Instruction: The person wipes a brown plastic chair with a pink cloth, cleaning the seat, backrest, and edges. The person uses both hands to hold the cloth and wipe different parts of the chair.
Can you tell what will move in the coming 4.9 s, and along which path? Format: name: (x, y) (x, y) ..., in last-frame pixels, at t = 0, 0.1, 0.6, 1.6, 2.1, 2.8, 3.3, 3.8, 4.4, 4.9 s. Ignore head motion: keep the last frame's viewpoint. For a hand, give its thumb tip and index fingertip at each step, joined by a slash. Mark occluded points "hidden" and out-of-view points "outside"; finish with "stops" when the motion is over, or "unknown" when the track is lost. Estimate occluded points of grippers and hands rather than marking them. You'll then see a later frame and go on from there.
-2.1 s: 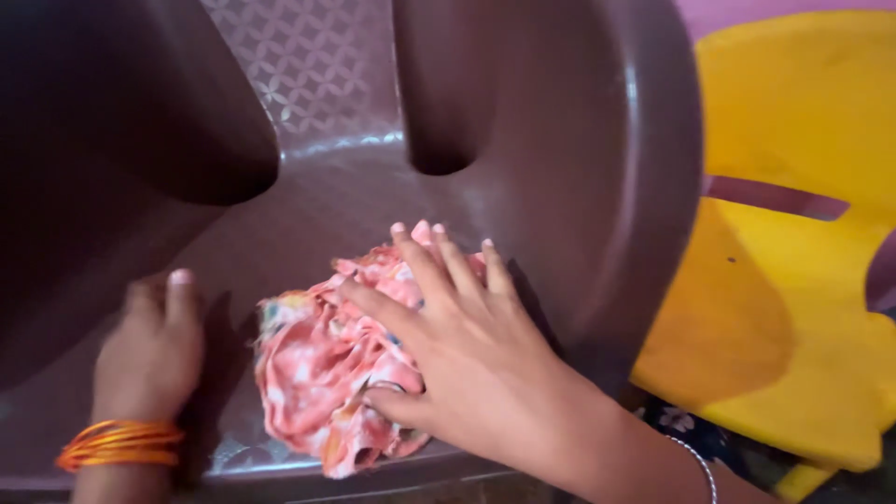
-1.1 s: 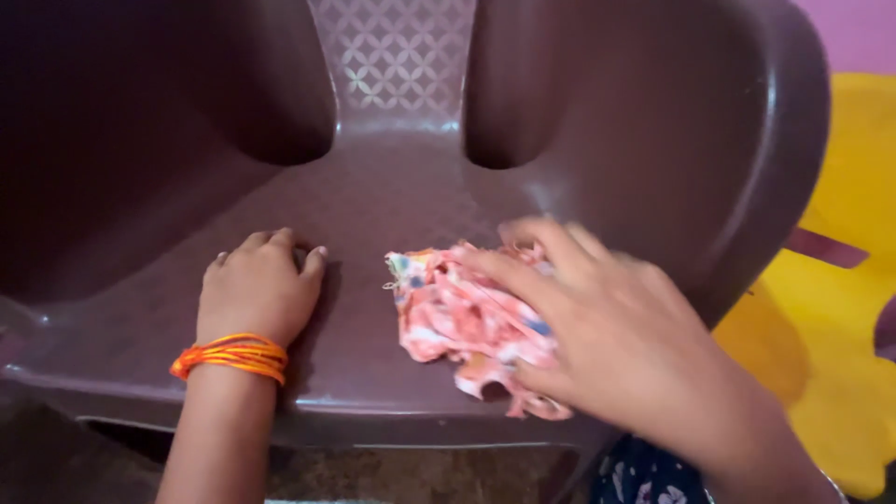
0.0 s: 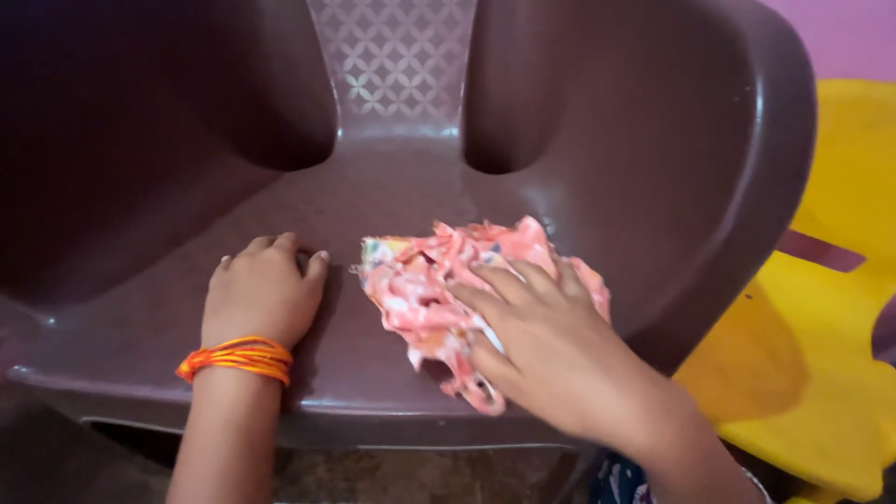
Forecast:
pink patterned cloth: (469, 297) (479, 334) (466, 355) (452, 297) (462, 289) (446, 287) (350, 306) (273, 269) (259, 313) (172, 296)
left hand: (320, 255)/(295, 252) (323, 255)/(298, 253) (327, 257)/(303, 254) (456, 271)/(442, 217) (492, 334)/(490, 264) (454, 293)/(427, 252) (362, 315)/(316, 284) (285, 266)/(271, 238) (272, 310)/(243, 288) (191, 283)/(184, 274)
right hand: (477, 359)/(461, 286) (496, 390)/(476, 310) (495, 397)/(464, 321) (466, 309)/(475, 208) (512, 300)/(534, 189) (475, 318)/(480, 287) (474, 320)/(474, 293) (473, 318)/(472, 291) (473, 316)/(472, 290) (480, 319)/(478, 295)

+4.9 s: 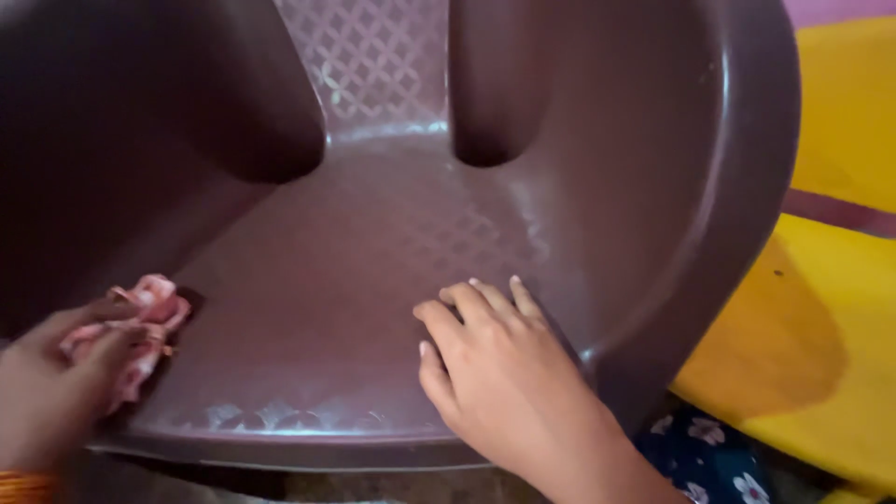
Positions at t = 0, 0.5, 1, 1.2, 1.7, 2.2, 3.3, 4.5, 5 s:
pink patterned cloth: (129, 340) (202, 355) (237, 310) (324, 317) (411, 304) (486, 218) (432, 331) (420, 206) (386, 176)
left hand: (144, 325)/(144, 312) (210, 368)/(197, 332) (285, 310)/(254, 284) (352, 329)/(336, 285) (419, 309)/(432, 266) (512, 245)/(506, 204) (240, 196)/(259, 185) (74, 269)/(112, 261) (53, 264)/(123, 264)
right hand: (426, 354)/(428, 321) (432, 353)/(434, 319) (434, 360)/(440, 332) (435, 367)/(445, 337) (437, 375)/(435, 275) (434, 341)/(405, 290) (418, 383)/(396, 326) (376, 242)/(408, 189) (354, 211)/(372, 173)

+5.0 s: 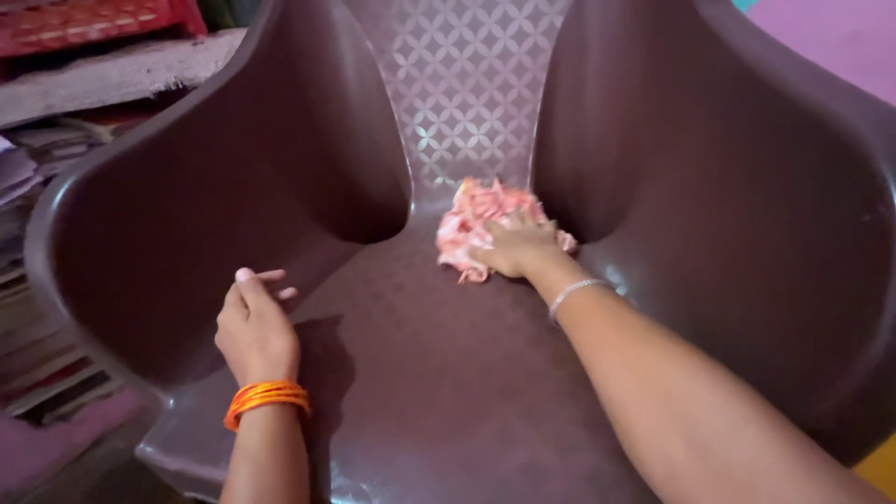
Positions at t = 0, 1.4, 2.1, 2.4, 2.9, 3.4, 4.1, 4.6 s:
pink patterned cloth: (493, 228) (419, 242) (340, 287) (371, 308) (391, 312) (373, 321) (265, 381) (233, 414)
left hand: (240, 271)/(279, 279) (242, 256)/(295, 260) (304, 255)/(334, 250) (372, 263)/(368, 251) (423, 305)/(383, 291) (430, 325)/(395, 299) (309, 387)/(284, 361) (265, 422)/(234, 396)
right hand: (463, 257)/(476, 224) (397, 265)/(411, 234) (353, 344)/(347, 321) (397, 267)/(378, 278) (494, 225)/(480, 231) (459, 287)/(456, 267) (392, 341)/(387, 326) (380, 336)/(368, 324)

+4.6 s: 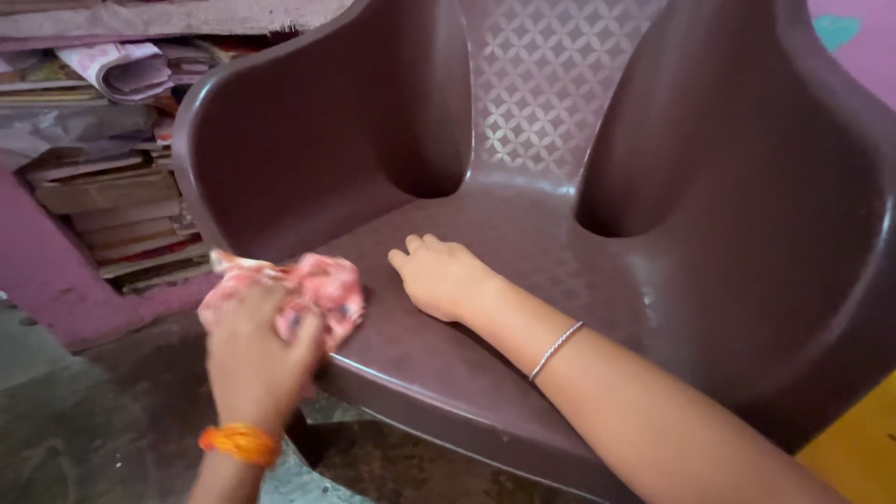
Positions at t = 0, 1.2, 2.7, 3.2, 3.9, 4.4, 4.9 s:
pink patterned cloth: (287, 301) (441, 369) (460, 425) (446, 405) (423, 371) (501, 376) (405, 330)
left hand: (311, 315)/(291, 288) (452, 392)/(436, 358) (400, 411)/(391, 397) unknown
right hand: (418, 276)/(409, 264) (426, 281)/(423, 262) (435, 274)/(428, 263) (429, 286)/(427, 271) (439, 274)/(431, 263) (444, 272)/(436, 260) (435, 276)/(427, 254)

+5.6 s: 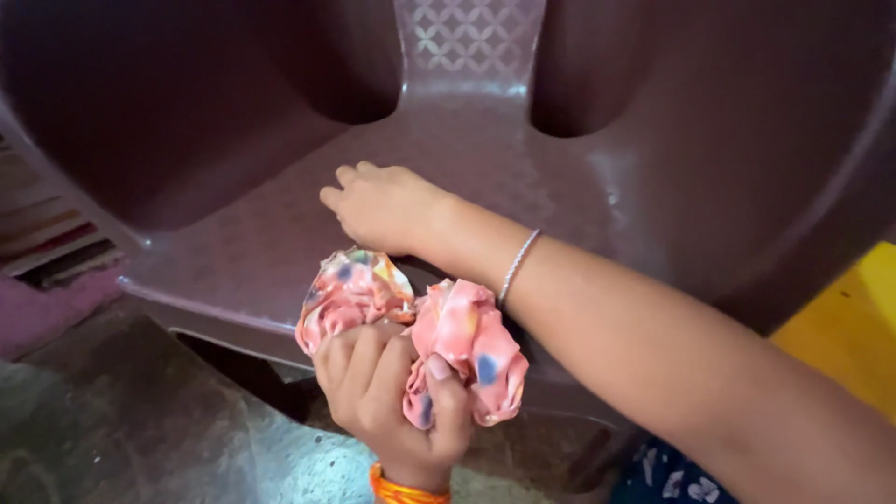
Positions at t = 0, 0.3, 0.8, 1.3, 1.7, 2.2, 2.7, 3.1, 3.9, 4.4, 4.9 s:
pink patterned cloth: (416, 332) (428, 333) (561, 314) (641, 312) (710, 356) (642, 362) (704, 339) (730, 376) (679, 414) (686, 412) (702, 413)
left hand: (438, 354)/(415, 342) (462, 352)/(436, 331) (721, 400)/(665, 334) (742, 462)/(762, 417) (714, 393)/(727, 331) (563, 238)/(560, 199) (597, 252)/(575, 236) (603, 246)/(579, 226) stops
right hand: (354, 222)/(341, 203) (364, 230)/(364, 210) (650, 326)/(624, 305) (772, 486)/(780, 375) (724, 435)/(738, 409) (625, 438)/(656, 400) (709, 416)/(738, 370) (653, 425)/(739, 373) (598, 419)/(640, 412) (615, 401)/(677, 399) (607, 411)/(659, 403)

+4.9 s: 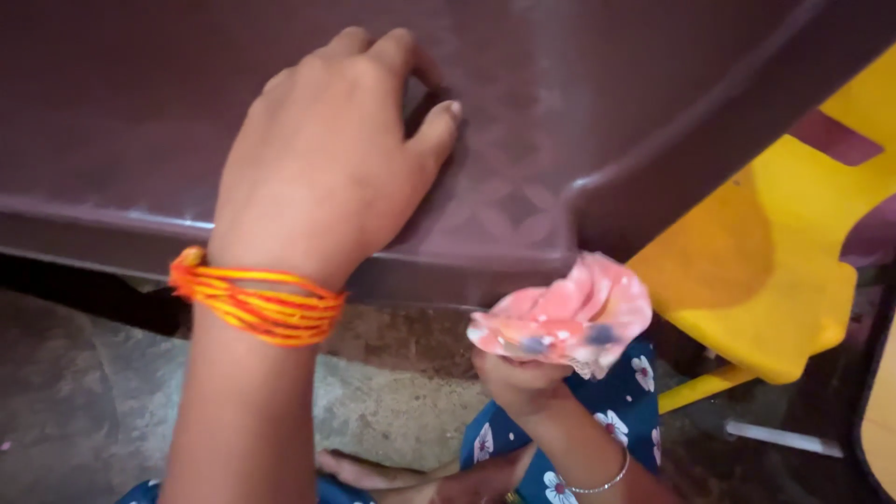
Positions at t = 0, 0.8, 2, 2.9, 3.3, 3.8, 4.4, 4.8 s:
pink patterned cloth: (564, 319) (539, 321) (550, 320) (629, 277) (733, 164) (668, 215) (684, 139) (815, 85)
left hand: (448, 109)/(414, 83) (458, 159)/(444, 127) (459, 175)/(447, 145) (459, 187)/(451, 154) (468, 188)/(457, 151) (462, 190)/(448, 151) (465, 222)/(447, 173) (464, 235)/(451, 184)
right hand: (476, 323)/(523, 311) (478, 324)/(568, 299) (482, 324)/(588, 322) (505, 306)/(536, 266) (555, 307)/(591, 279) (609, 210)/(657, 211) (593, 169)/(702, 83) (714, 73)/(803, 1)

